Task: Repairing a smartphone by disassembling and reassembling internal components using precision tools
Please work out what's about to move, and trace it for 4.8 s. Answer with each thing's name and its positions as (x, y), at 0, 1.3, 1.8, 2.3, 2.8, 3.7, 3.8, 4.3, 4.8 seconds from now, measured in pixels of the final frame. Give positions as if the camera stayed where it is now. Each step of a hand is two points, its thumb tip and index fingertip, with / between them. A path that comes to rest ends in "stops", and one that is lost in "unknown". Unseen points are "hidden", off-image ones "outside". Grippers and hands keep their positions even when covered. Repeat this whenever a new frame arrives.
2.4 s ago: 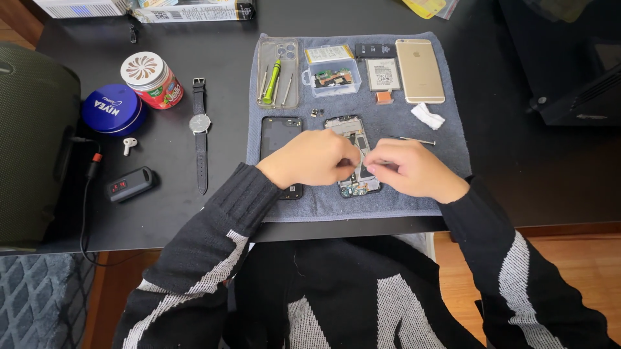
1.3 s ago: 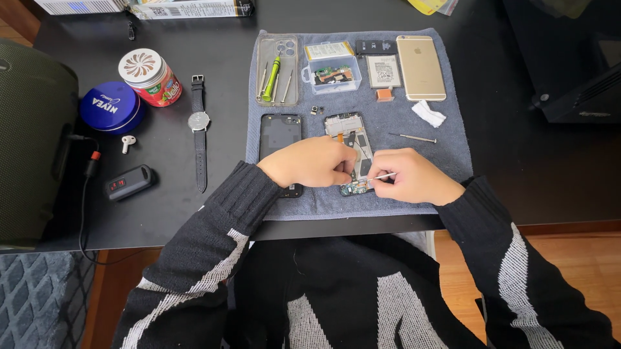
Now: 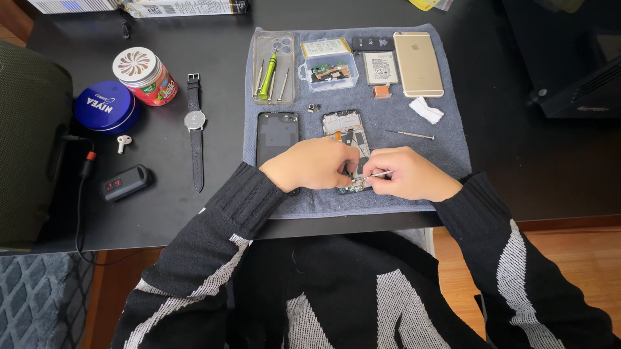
thin metal pry tool: (376, 174) (370, 178) (368, 178) (366, 180) (370, 175) (395, 148) (393, 157) (379, 172) (375, 173)
left hand: (347, 182)/(350, 173) (342, 186)/(348, 172) (343, 186)/(348, 172) (344, 186)/(349, 172) (342, 186)/(349, 171) (345, 193)/(361, 178) (341, 193)/(357, 171) stops
right hand: (371, 179)/(372, 178) (363, 182)/(364, 181) (362, 182)/(363, 181) (359, 182)/(360, 181) (361, 177)/(360, 176) (392, 149)/(385, 149) (387, 158)/(382, 161) (376, 174)/(376, 176) (374, 175)/(374, 177)

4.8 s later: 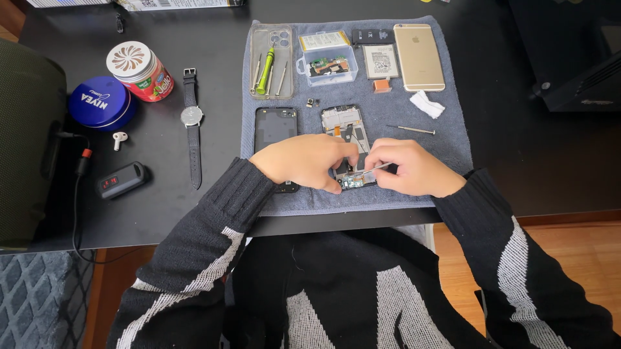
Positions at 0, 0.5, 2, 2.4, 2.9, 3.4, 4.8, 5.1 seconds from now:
thin metal pry tool: (376, 169) (380, 169) (406, 127) (415, 110) (409, 117) (408, 109) stops
folded white wipe: (427, 104) (427, 104) (427, 104) (427, 104) (427, 104) (428, 104) (405, 133) (395, 130)
left hand: (338, 191)/(352, 166) (349, 192)/(353, 175) (322, 100)/(332, 85) (338, 124)/(340, 112) (332, 124)/(333, 110) (337, 132)/(337, 112) (355, 173)/(345, 129) (356, 168)/(346, 130)
right hand: (375, 171)/(375, 173) (375, 172)/(376, 174) (399, 129)/(394, 129) (413, 114)/(407, 107) (411, 123)/(407, 118) (429, 114)/(431, 105) (405, 136)/(399, 132) (396, 132)/(387, 130)

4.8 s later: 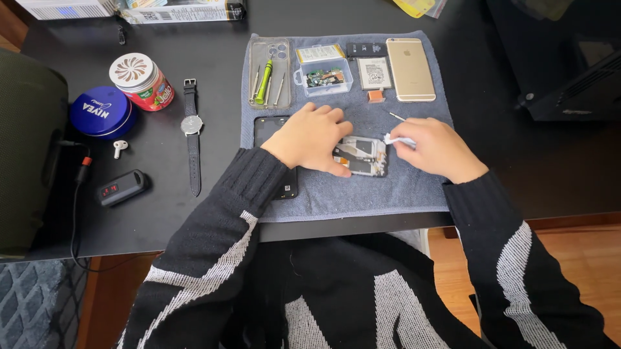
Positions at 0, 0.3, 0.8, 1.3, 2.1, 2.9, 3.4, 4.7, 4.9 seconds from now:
folded white wipe: (399, 141) (388, 138) (389, 147) (389, 149) (387, 147) (383, 145) (383, 146) (388, 160) (388, 157)
right hand: (398, 144)/(393, 140) (390, 141)/(382, 138) (386, 150)/(379, 151) (384, 153)/(381, 156) (382, 150)/(380, 153) (382, 147)/(380, 151) (383, 147)/(380, 152) (381, 161)/(376, 164) (381, 157)/(375, 162)

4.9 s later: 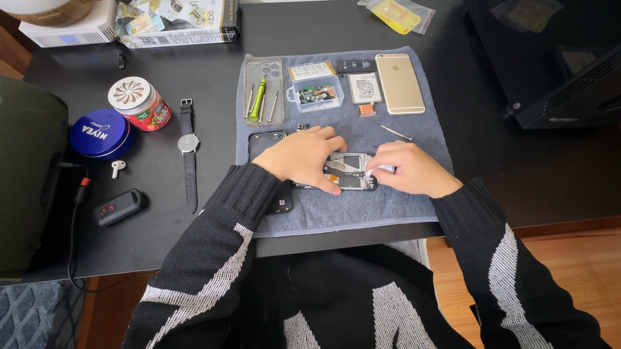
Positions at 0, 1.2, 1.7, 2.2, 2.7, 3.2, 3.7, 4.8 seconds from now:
right hand: (374, 170)/(368, 174) (374, 179)/(367, 182) (372, 182)/(367, 189) (377, 183)/(374, 188) (377, 180)/(375, 185) (378, 180)/(375, 184) (380, 180)/(378, 185) (375, 172)/(369, 176)

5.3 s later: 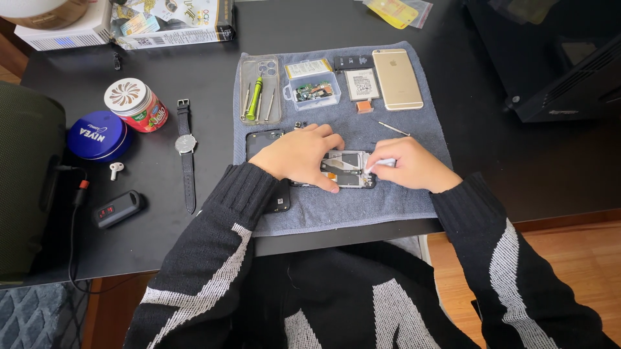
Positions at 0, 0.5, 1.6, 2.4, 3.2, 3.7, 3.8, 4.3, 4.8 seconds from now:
right hand: (373, 168)/(367, 171) (375, 159)/(367, 161) stops

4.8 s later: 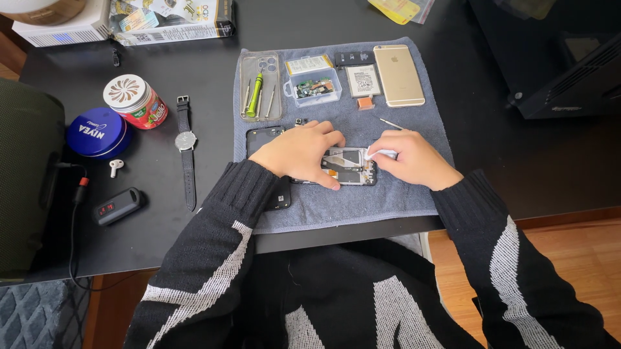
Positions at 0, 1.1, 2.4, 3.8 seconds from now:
folded white wipe: (380, 153) (380, 158) (384, 151) (353, 155)
left hand: (340, 193)/(338, 150) (340, 193)/(338, 151) (317, 192)/(317, 152) (324, 195)/(328, 153)
right hand: (377, 156)/(369, 159) (375, 160)/(369, 164) (382, 155)/(373, 156) (360, 159)/(362, 162)

